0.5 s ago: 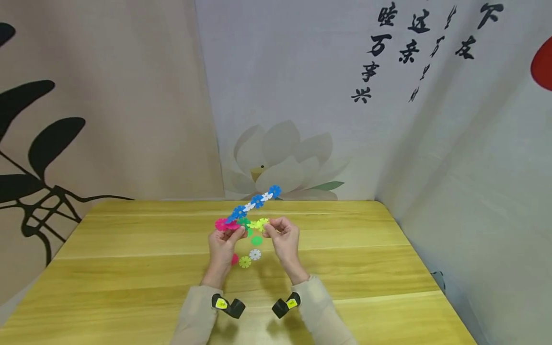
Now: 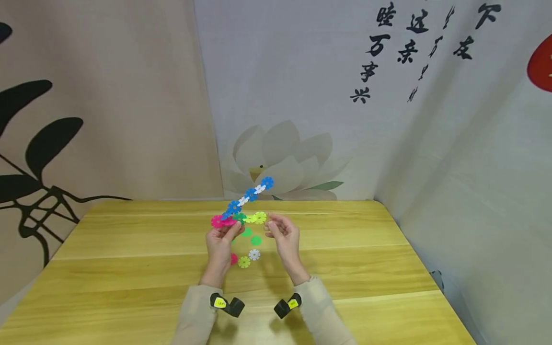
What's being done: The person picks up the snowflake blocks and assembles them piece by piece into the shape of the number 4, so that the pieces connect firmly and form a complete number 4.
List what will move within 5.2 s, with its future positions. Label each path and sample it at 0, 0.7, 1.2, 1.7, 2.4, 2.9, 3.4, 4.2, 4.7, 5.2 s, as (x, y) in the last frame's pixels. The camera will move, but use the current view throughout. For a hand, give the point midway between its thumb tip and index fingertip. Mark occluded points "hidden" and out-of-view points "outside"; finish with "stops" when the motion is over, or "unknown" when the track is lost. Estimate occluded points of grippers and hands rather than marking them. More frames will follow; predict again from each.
white snowflake block: (254, 255) (254, 255) (254, 255) (256, 258) (265, 243) (270, 227) (269, 224) (270, 223) (267, 224) (262, 227)
left hand: (235, 221) (231, 220) (230, 221) (230, 221) (231, 221) (231, 222) (232, 223) (235, 226) (234, 226) (246, 229)
right hand: (263, 219) (250, 249) (248, 255) (252, 259) (261, 240) (267, 224) (267, 221) (266, 220) (264, 222) (259, 224)

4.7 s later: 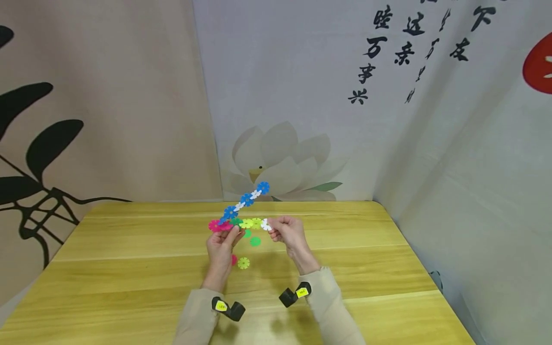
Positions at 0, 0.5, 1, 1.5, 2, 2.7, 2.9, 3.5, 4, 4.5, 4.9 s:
multicolored snowflake block assembly: (236, 215) (232, 218) (231, 219) (231, 220) (227, 218) (230, 219) (231, 221) (228, 219) (215, 216) stops
white snowflake block: (267, 224) (261, 227) (260, 231) (259, 232) (256, 230) (257, 232) (257, 234) (254, 231) (246, 222) stops
left hand: (233, 226) (245, 229) (244, 232) (243, 233) (240, 230) (242, 233) (241, 235) (240, 232) (229, 224) stops
right hand: (263, 222) (259, 224) (259, 229) (257, 230) (254, 228) (255, 233) (254, 234) (252, 232) (241, 249) (238, 264) (241, 264)

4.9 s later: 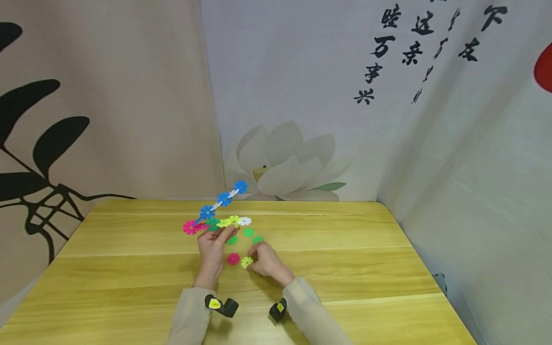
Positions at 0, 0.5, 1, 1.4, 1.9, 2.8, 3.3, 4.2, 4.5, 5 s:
multicolored snowflake block assembly: (215, 217) (215, 217) (217, 217) (217, 217) (220, 218) (224, 216) (225, 221) (219, 222) stops
yellow snowflake block: (247, 262) (249, 258) (260, 228) (259, 223) (259, 224) (261, 221) (263, 220) (256, 216) stops
right hand: (243, 263) (247, 257) (259, 229) (259, 223) (258, 223) (259, 219) (260, 217) (257, 231) (252, 239) (255, 247)

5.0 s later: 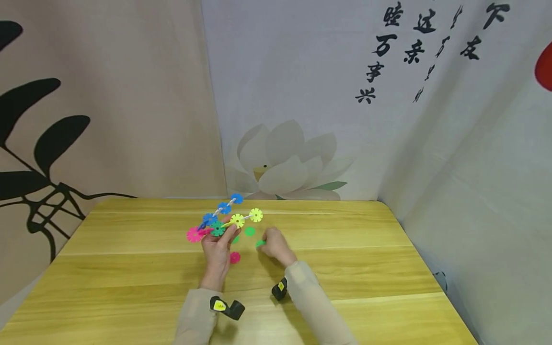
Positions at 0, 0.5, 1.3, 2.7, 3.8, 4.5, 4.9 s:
green snowflake block: (260, 243) (257, 246) (247, 229) stops
right hand: (256, 246) (253, 244) (245, 230) stops

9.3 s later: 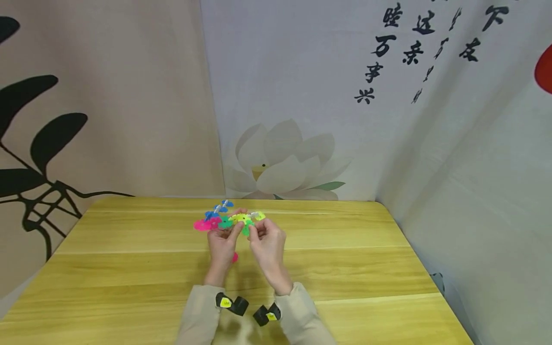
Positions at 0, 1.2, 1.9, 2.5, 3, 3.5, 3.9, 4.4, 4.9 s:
multicolored snowflake block assembly: (226, 218) (223, 219) (212, 218) (214, 219) (212, 219) (214, 220) stops
white snowflake block: (253, 215) (250, 210) (239, 207) (241, 208) (240, 208) (242, 209) stops
yellow snowflake block: (260, 216) (257, 208) (248, 205) (250, 206) stops
green snowflake block: (248, 226) (246, 225) (237, 220) (239, 221) stops
pink snowflake block: (235, 257) (235, 257) (235, 257) (231, 259) (231, 260) (239, 260) (246, 244) (248, 238) (246, 237)
left hand: (237, 215) (234, 211) (224, 209) (226, 209) (225, 209) (226, 210) stops
right hand: (246, 227) (242, 224) (227, 253) (229, 260) (227, 262) (234, 256) (242, 242) stops

